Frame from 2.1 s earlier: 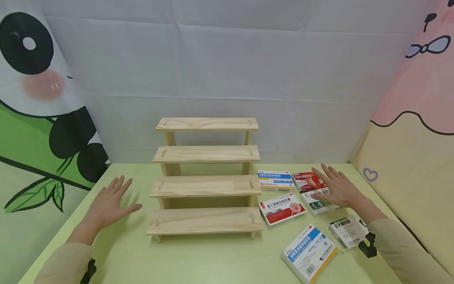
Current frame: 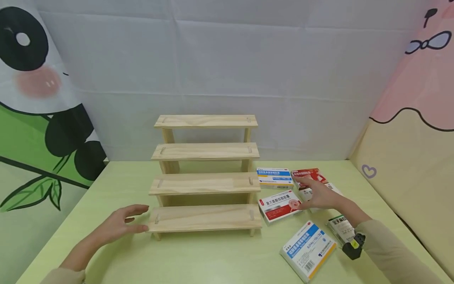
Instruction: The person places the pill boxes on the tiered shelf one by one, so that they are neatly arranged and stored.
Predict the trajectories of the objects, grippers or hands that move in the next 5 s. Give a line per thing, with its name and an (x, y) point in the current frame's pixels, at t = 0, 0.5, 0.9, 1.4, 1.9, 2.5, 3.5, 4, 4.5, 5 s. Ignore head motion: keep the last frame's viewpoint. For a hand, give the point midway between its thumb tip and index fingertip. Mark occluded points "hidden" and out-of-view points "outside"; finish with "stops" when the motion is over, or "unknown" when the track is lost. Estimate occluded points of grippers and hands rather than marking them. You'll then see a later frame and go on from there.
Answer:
white and red pill box: (280, 205) (280, 205) (280, 205) (280, 206) (280, 206) (281, 201) (287, 188) (286, 184) (285, 182) (284, 177)
right hand: (288, 192) (286, 195) (281, 198) (282, 200) (283, 202) (285, 199) (291, 188) (290, 185) (290, 182) (290, 177)

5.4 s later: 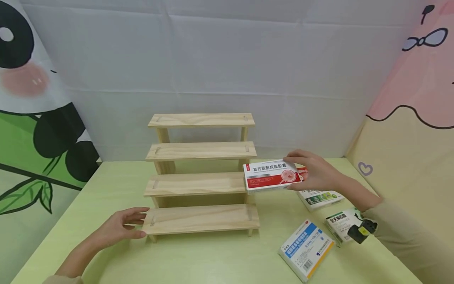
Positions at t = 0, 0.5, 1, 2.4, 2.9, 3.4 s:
white and red pill box: (272, 174) (259, 171) (245, 167) (215, 135) (206, 125) (199, 120)
right hand: (279, 173) (267, 170) (254, 165) (224, 136) (217, 128) (209, 122)

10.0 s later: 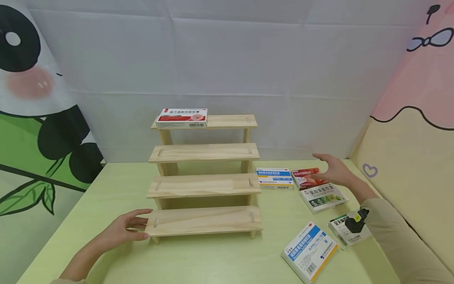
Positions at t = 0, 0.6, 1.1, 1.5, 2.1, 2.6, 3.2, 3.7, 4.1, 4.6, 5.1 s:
small red pill box: (308, 177) (308, 177) (308, 177) (308, 177) (305, 175) (306, 175) (306, 172) (314, 169) (317, 166) (313, 159) (304, 151)
right hand: (304, 165) (304, 171) (306, 174) (306, 175) (303, 177) (305, 177) (306, 175) (313, 170) (313, 166) (309, 159) (301, 152)

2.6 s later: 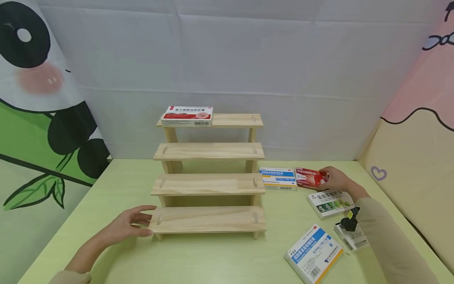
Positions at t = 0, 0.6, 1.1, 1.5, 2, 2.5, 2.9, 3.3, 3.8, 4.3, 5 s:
small red pill box: (311, 178) (312, 175) (319, 171) (318, 167) (314, 159) (306, 152) (301, 148) (294, 142) (282, 130) (267, 124) (254, 121)
right hand: (310, 179) (312, 176) (319, 171) (319, 168) (315, 160) (307, 153) (302, 148) (296, 141) (284, 130) (269, 125) (255, 122)

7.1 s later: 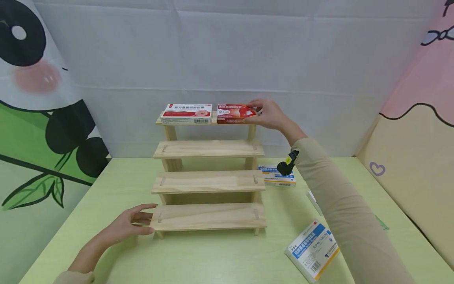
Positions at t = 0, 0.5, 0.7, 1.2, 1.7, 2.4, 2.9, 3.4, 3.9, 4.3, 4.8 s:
right hand: (239, 114) (239, 114) (239, 115) (244, 113) (252, 118) (266, 140) (278, 153) (282, 160) (283, 163) (285, 167) (284, 170)

